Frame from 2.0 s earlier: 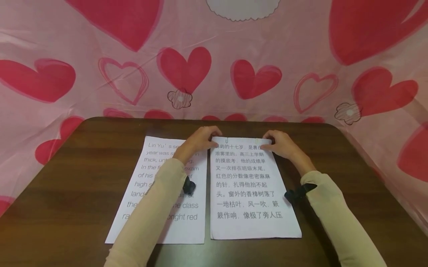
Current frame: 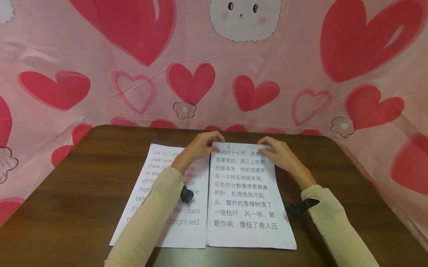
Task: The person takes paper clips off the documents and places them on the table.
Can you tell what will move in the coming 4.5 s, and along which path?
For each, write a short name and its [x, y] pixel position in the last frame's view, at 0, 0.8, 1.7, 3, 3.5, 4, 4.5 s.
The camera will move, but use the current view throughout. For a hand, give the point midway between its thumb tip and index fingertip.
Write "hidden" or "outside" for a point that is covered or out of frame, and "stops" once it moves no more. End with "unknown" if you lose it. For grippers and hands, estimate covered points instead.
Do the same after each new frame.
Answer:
yellow paper clip: hidden hidden hidden [272, 138] [279, 141] [285, 145] [291, 148]
right hand: [259, 148] [259, 148] [259, 146] [272, 138] [279, 140] [286, 146] [293, 148]

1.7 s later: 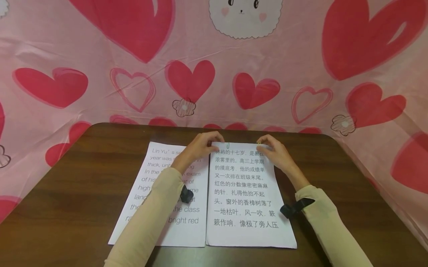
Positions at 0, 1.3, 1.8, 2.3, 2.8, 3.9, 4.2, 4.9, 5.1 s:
yellow paper clip: hidden [272, 137] [279, 140] [285, 144] [291, 147] [289, 153] stops
right hand: [259, 145] [272, 136] [279, 138] [286, 145] [293, 146] [292, 152] [292, 152] [294, 149] [294, 145]

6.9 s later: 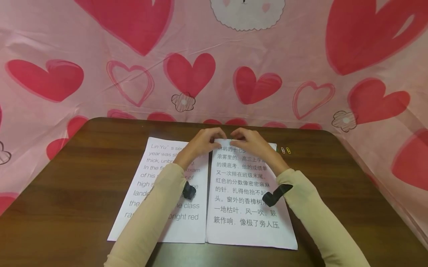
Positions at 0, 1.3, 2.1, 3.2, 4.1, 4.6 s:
dark green paper clip: [231, 142] [231, 141] [229, 138] [256, 132] [289, 140] [295, 147]
right hand: [231, 139] [228, 142] [230, 138] [257, 132] [292, 140] [297, 148]

